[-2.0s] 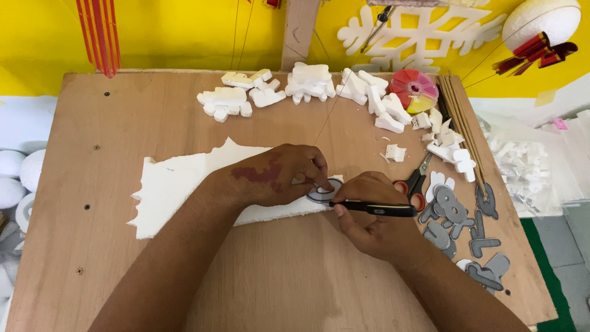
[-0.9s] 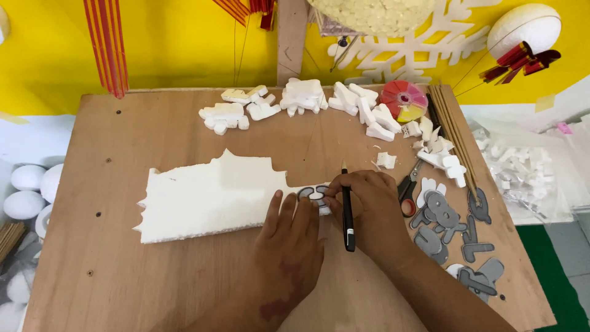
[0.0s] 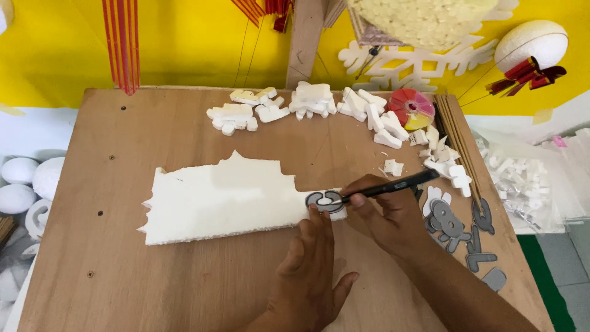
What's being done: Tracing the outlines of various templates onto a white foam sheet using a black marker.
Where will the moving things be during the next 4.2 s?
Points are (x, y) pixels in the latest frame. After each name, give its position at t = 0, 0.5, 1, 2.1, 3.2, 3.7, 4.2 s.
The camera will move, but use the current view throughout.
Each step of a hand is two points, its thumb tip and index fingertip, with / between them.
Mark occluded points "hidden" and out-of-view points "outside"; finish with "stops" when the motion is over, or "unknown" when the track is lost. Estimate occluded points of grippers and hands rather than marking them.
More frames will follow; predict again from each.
black marker: (387, 188) (341, 180) (338, 180) (339, 178) (341, 175) (349, 170) (351, 172)
grey letter C template: (324, 201) (312, 201) (311, 200) (311, 200) (315, 201) stops
left hand: (354, 272)/(323, 213) (358, 275)/(318, 216) (356, 275)/(317, 217) (354, 273)/(321, 212) (356, 267)/(319, 212) (350, 260)/(319, 212) (349, 261)/(320, 209)
right hand: (352, 195)/(340, 194) (315, 192)/(313, 198) (313, 193)/(313, 198) (313, 191)/(313, 196) (315, 187)/(314, 189) (322, 182)/(322, 184) (324, 182)/(324, 187)

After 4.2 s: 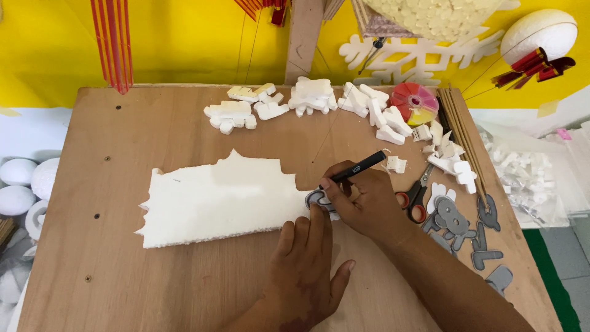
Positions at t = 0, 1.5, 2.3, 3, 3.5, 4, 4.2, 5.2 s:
black marker: (353, 170) (366, 186) (364, 185) (368, 181) stops
right hand: (325, 181)/(325, 186) (336, 192)/(336, 196) (334, 192)/(334, 193) (337, 188)/(337, 191) (339, 186)/(337, 188) (341, 185)/(340, 192) (340, 184)/(338, 185) (338, 184)/(336, 185)

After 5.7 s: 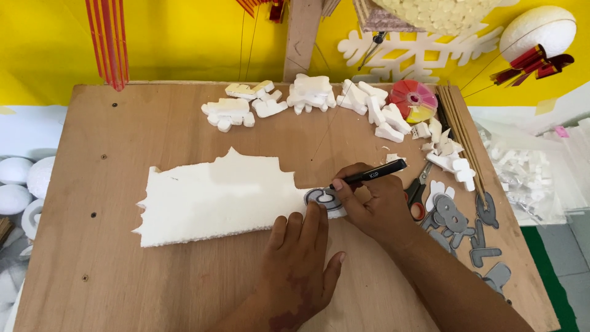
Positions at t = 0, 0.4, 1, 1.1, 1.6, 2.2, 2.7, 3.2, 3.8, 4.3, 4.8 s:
right hand: (338, 181)/(335, 184) (338, 183)/(337, 185) (334, 189)/(346, 211) (334, 189)/(343, 210) (333, 190)/(341, 209) (333, 190)/(340, 208) (337, 188)/(344, 210) (336, 187)/(336, 193) (339, 183)/(339, 190) stops

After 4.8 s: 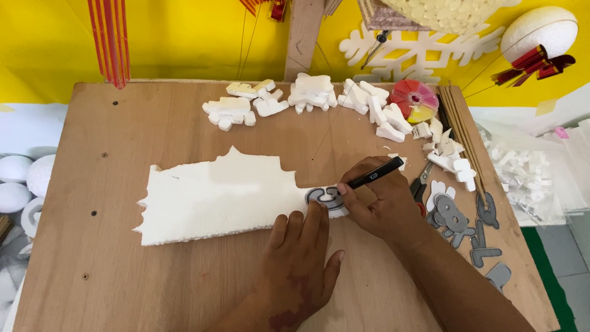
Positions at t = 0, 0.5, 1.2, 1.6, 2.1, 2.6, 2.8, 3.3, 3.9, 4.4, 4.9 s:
black marker: (371, 176) (371, 183) (369, 181) (370, 179) (370, 177) (371, 173) (372, 173) (385, 170) (380, 206) (410, 186) (437, 193)
grey letter C template: (324, 197) (323, 197) (322, 197) (324, 198) (324, 198) (324, 198) (324, 198) (325, 198) (341, 209) (375, 189) (377, 194)
left hand: (341, 252)/(321, 207) (341, 251)/(321, 206) (341, 251)/(320, 206) (340, 251)/(322, 206) (341, 251)/(321, 206) (341, 252)/(320, 207) (341, 251)/(321, 207) (340, 252)/(322, 207) (342, 257)/(341, 214) (288, 208)/(287, 196) (299, 226)/(292, 178)
right hand: (339, 184)/(339, 186) (337, 188)/(339, 186) (336, 185)/(335, 185) (337, 184)/(336, 185) (337, 181)/(337, 181) (338, 178)/(336, 178) (339, 178)/(337, 179) (349, 174)/(349, 177) (349, 196)/(356, 181) (388, 181)/(389, 164) (399, 178)/(386, 162)

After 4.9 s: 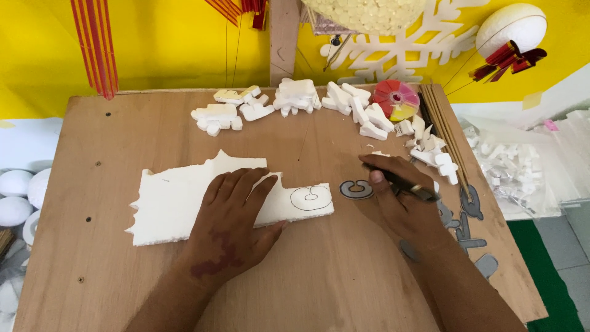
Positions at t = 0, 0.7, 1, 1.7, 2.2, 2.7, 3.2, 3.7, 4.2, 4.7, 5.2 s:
white foam sheet: (210, 198) (210, 198) (213, 198) (222, 220) (227, 225) (245, 236) (263, 259) (293, 261) (294, 255) stops
black marker: (401, 182) (432, 173) (433, 176) (420, 149) (409, 169) stops
grey letter C template: (356, 189) (356, 189) (356, 189) (356, 189) (356, 189) (364, 213) (351, 215) stops
left hand: (283, 223)/(274, 177) (277, 218)/(260, 173) (277, 219)/(261, 173) (270, 220)/(254, 183) (264, 227)/(249, 188) (256, 237)/(242, 200) (267, 267)/(247, 229) (269, 260)/(267, 231) (256, 302)/(267, 219) stops
right hand: (374, 172)/(363, 158) (496, 169)/(411, 196) (478, 161)/(417, 198) (414, 158)/(423, 147) (401, 176)/(391, 169) (355, 224)/(360, 222) (306, 250)/(302, 214) (319, 233)/(311, 204) (316, 236)/(314, 198) (318, 232)/(313, 195) (317, 230)/(314, 193)

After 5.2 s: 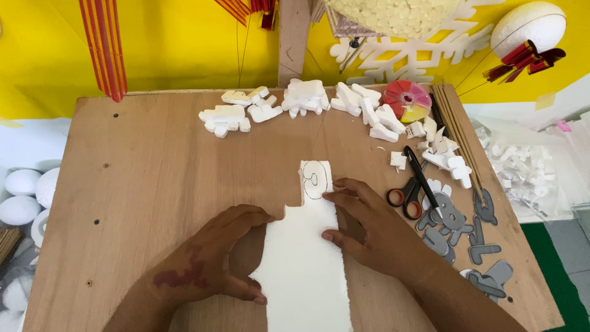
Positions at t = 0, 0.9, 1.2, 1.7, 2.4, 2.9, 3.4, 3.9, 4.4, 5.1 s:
left hand: (262, 308)/(275, 222) (263, 300)/(273, 218) stops

